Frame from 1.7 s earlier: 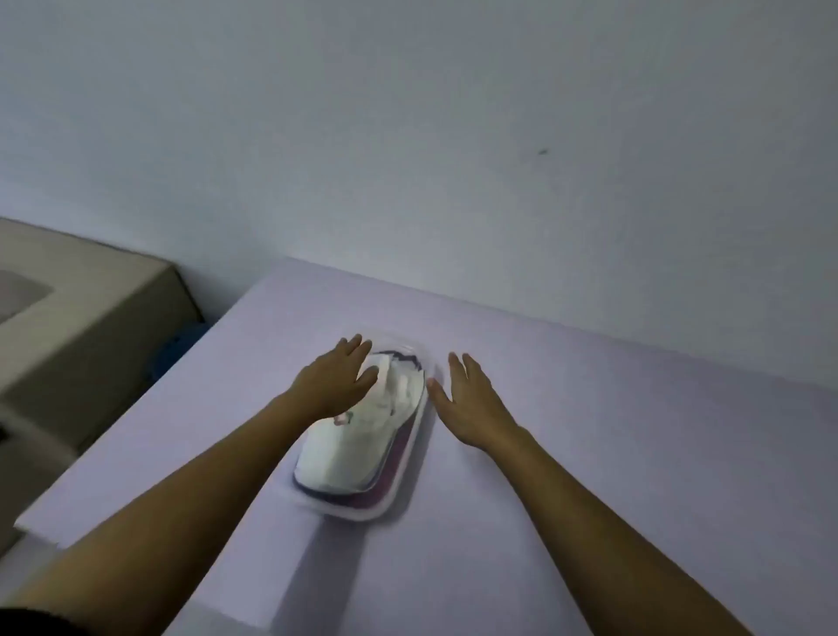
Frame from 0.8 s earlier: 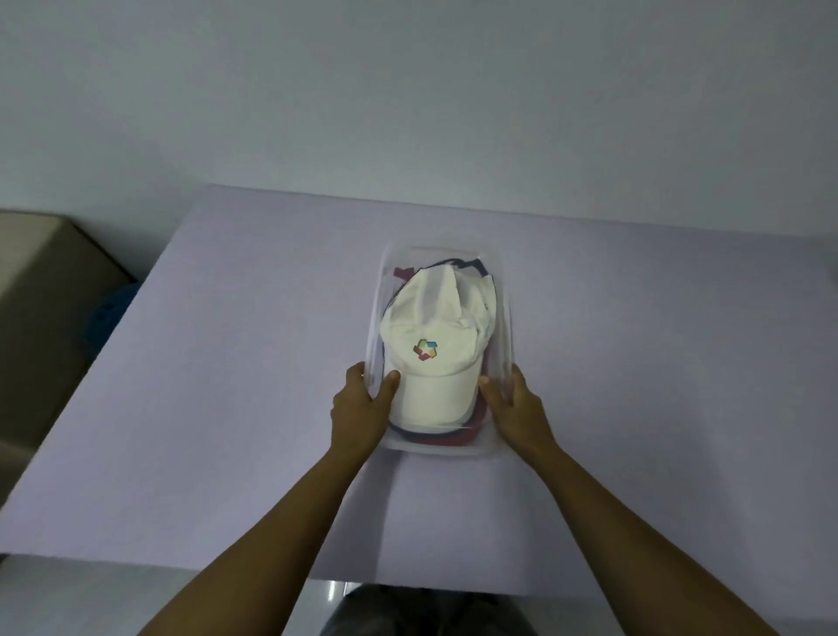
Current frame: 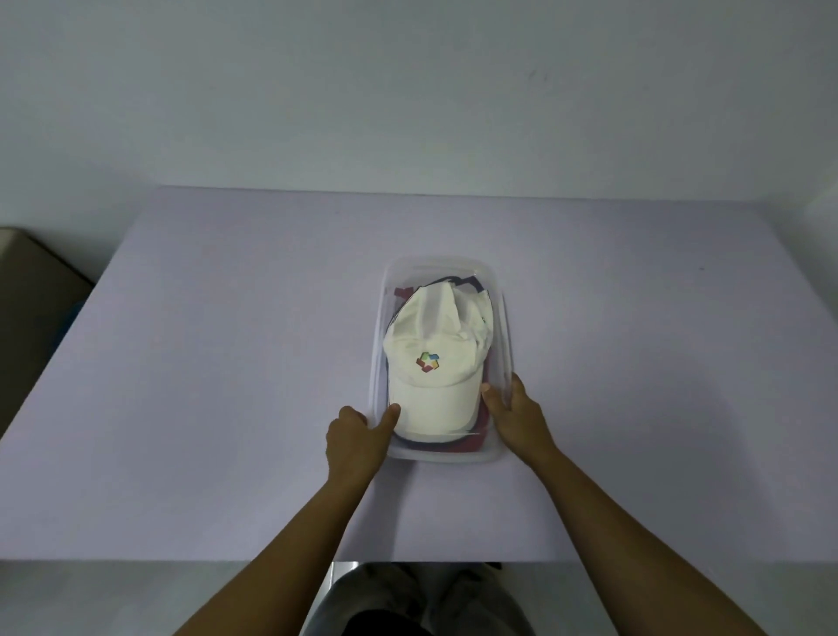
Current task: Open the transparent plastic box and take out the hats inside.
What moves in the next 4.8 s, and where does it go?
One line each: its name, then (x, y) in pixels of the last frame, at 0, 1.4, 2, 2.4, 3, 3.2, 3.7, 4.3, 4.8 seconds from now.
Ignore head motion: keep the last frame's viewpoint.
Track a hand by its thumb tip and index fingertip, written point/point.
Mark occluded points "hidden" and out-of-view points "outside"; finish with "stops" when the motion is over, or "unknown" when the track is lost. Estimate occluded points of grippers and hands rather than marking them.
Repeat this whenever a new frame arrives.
transparent plastic lid: (440, 355) (293, 335) (320, 374) (313, 370) stops
white cap with colorful logo: (437, 357) (434, 358) (434, 358) (434, 358) (434, 358) (433, 354) (434, 355) (438, 324) (549, 259)
left hand: (394, 403)/(368, 422) (240, 354)/(210, 346) (278, 390)/(254, 385) (359, 337)/(339, 319) (376, 342)/(367, 335) (374, 342)/(366, 336) (375, 344)/(371, 343) (374, 344)/(367, 340) (374, 343)/(366, 337)
right hand: (483, 383)/(509, 369) (479, 389)/(506, 357) (489, 402)/(507, 358) (454, 435)/(424, 362) (448, 446)/(417, 355) (451, 429)/(421, 349) (446, 446)/(420, 359) (466, 365)/(446, 314) (586, 330)/(573, 277)

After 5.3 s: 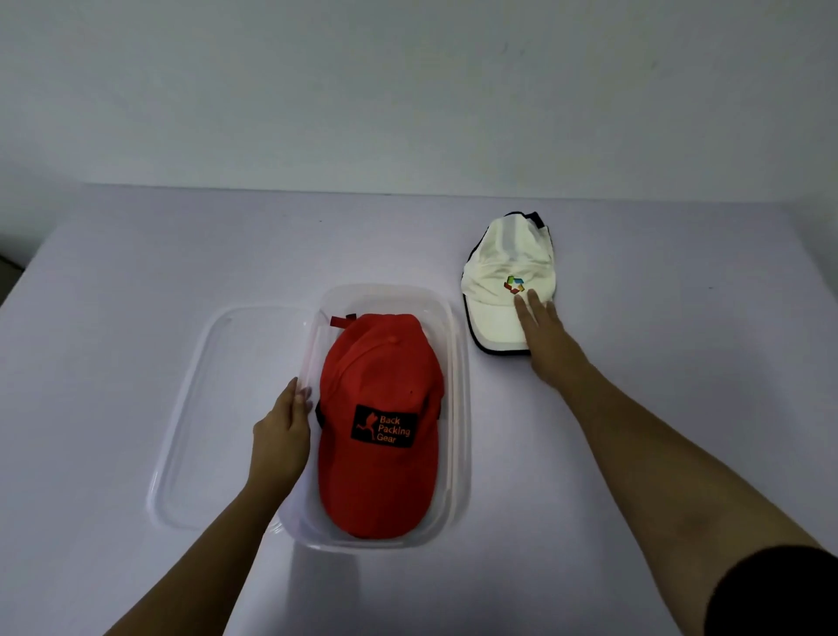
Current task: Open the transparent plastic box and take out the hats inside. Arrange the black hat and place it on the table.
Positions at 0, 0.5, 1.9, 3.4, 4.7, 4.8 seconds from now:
red cap with black patch: (381, 422) (377, 418) (385, 367) (713, 438) (703, 436) (703, 436)
black cap with maroon brim: hidden hidden (394, 474) (394, 474) (373, 419) (395, 410)
left hand: (298, 392)/(293, 378) (298, 392)/(295, 378) (313, 338)/(355, 356) (589, 418)/(564, 364) (398, 427)/(321, 388) (412, 421)/(329, 373)
right hand: (546, 348)/(524, 298) (388, 518)/(365, 430) (452, 491)/(411, 444) (667, 417)/(685, 362) (501, 430)/(518, 396) (501, 431)/(518, 401)

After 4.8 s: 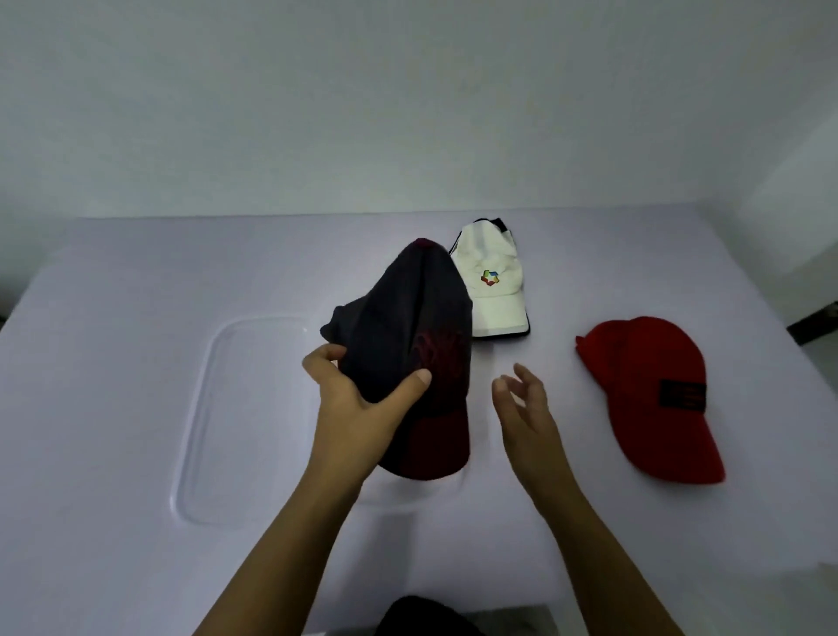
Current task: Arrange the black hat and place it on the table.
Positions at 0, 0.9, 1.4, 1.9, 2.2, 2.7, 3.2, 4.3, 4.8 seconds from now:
black cap with maroon brim: (415, 357) (610, 387) (590, 388) (593, 336) (592, 336) (588, 331) (593, 375) (602, 412) (634, 424)
left hand: (428, 367)/(354, 340) (566, 382)/(603, 392) (541, 370)/(570, 375) (525, 363)/(547, 366) (526, 383)/(550, 371) (549, 372)/(569, 368) (493, 362)/(542, 367) (504, 338)/(518, 334) (552, 357)/(561, 379)
right hand: (495, 382)/(505, 362) (628, 380)/(586, 392) (629, 360)/(583, 383) (632, 363)/(618, 361) (637, 363)/(607, 356) (618, 362)/(604, 363) (661, 346)/(600, 343) (685, 347)/(660, 335) (711, 362)/(663, 332)

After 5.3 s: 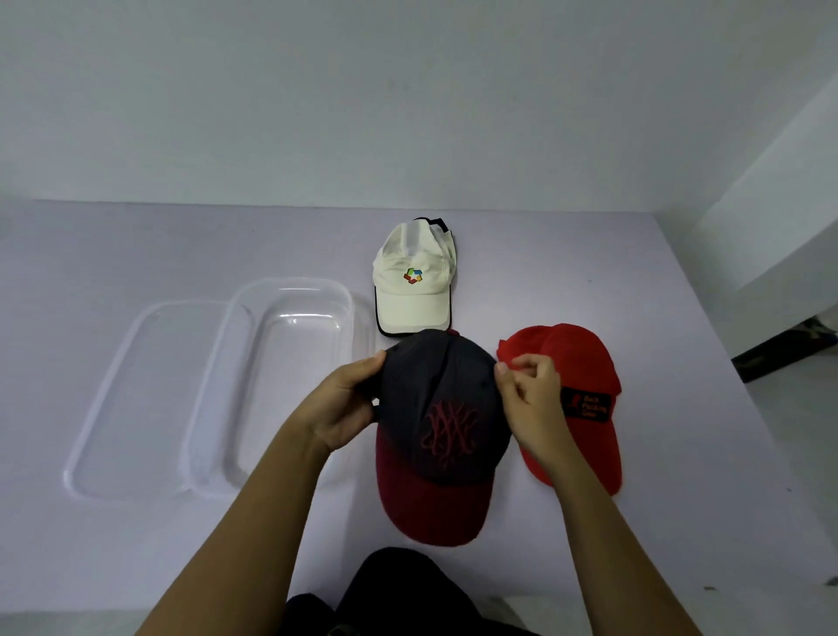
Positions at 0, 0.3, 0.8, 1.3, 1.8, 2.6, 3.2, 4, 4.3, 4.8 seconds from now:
black cap with maroon brim: (441, 431) (442, 434) (440, 433) (434, 423) (435, 424) (435, 413) (434, 417) stops
left hand: (396, 354)/(417, 354) (398, 370)/(416, 373) (394, 371)/(403, 384) (391, 355)/(394, 378) (393, 360)/(393, 374) (403, 362)/(399, 344) (410, 382)/(405, 359) (373, 385)/(366, 376) (384, 377)/(396, 385) (383, 367)/(397, 382)
right hand: (498, 361)/(490, 392) (488, 373)/(468, 377) (477, 384)/(470, 390) (465, 361)/(454, 375) (457, 361)/(454, 375) (462, 366)/(458, 352) (451, 386)/(452, 364) (478, 392)/(477, 384) (477, 388)/(473, 392) (471, 383)/(469, 385)

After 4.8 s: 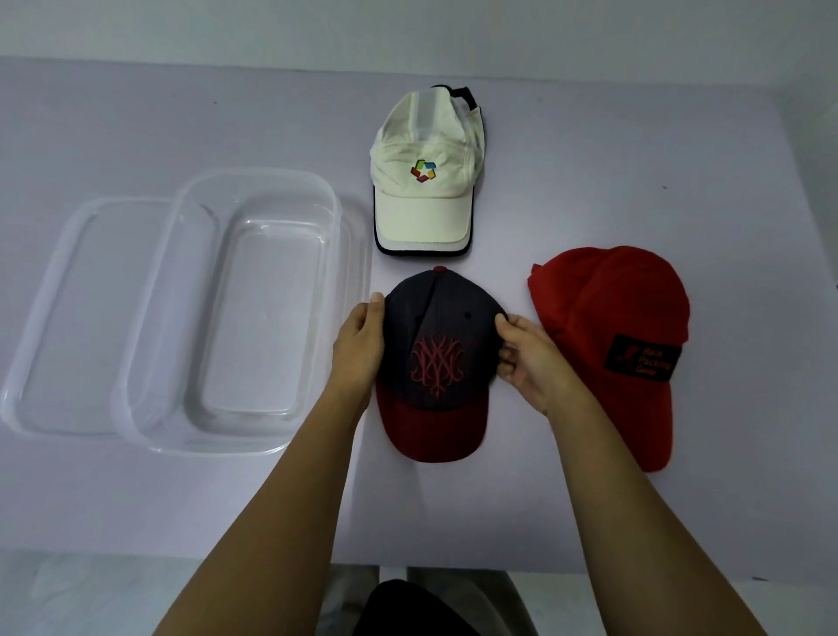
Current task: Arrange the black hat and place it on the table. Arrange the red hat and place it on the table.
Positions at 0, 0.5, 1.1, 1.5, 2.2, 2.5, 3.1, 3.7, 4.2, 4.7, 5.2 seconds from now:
red cap with black patch: (619, 351) (619, 351) (619, 351) (619, 351) (619, 351) (616, 352) (681, 312) (678, 291) (679, 284) (651, 287) (612, 337)
left hand: (376, 296)/(395, 316) (381, 294)/(397, 314) (374, 292)/(373, 316) (364, 331)/(348, 313) (425, 410)/(380, 354) (561, 461)/(571, 384) (656, 411)/(700, 329) (835, 462)/(640, 273) (642, 397)/(624, 265) (689, 404)/(603, 288) (574, 236)/(582, 238)
right hand: (491, 321)/(489, 324) (486, 305)/(494, 328) (492, 312)/(495, 322) (504, 372)/(513, 339) (513, 428)/(550, 373) (629, 469)/(701, 407) (706, 395)/(776, 327) (774, 415)/(758, 312) (774, 424)/outside (713, 400)/(817, 308) (707, 457)/(728, 387)

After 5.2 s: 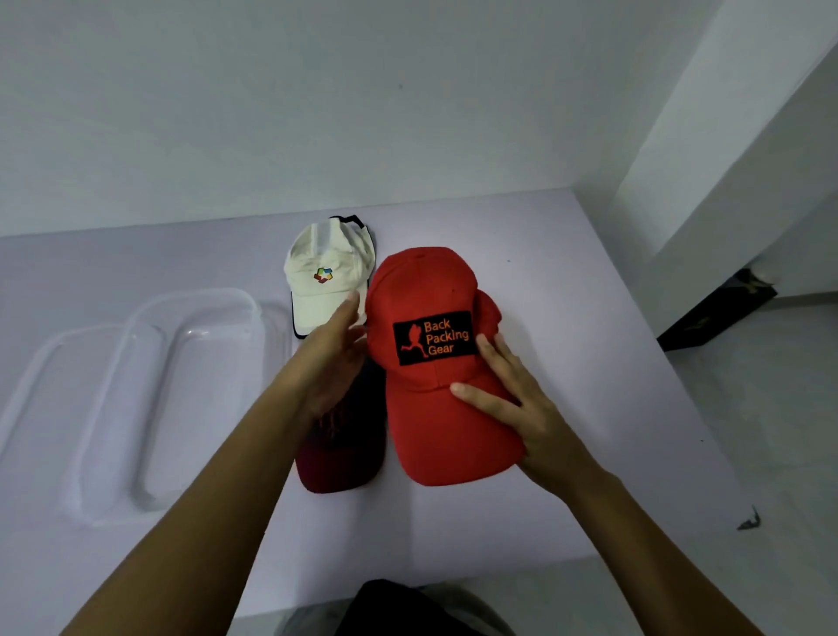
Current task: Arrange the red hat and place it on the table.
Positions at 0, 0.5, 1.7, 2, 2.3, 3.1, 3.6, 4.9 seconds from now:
red cap with black patch: (436, 363) (437, 382) (487, 395) (482, 394) (482, 391) (476, 384) (474, 385) (464, 388)
left hand: (370, 301)/(393, 302) (415, 307)/(429, 311) (428, 351)/(435, 360) (435, 341)/(436, 358) (444, 332)/(444, 355) (430, 311)/(439, 326) (418, 357)/(429, 362) (325, 271)/(335, 267)
right hand: (469, 420)/(453, 369) (494, 349)/(502, 310) (495, 329)/(498, 350) (500, 333)/(504, 366) (493, 330)/(490, 340) (498, 309)/(487, 325) (511, 342)/(502, 349) (437, 265)/(428, 259)

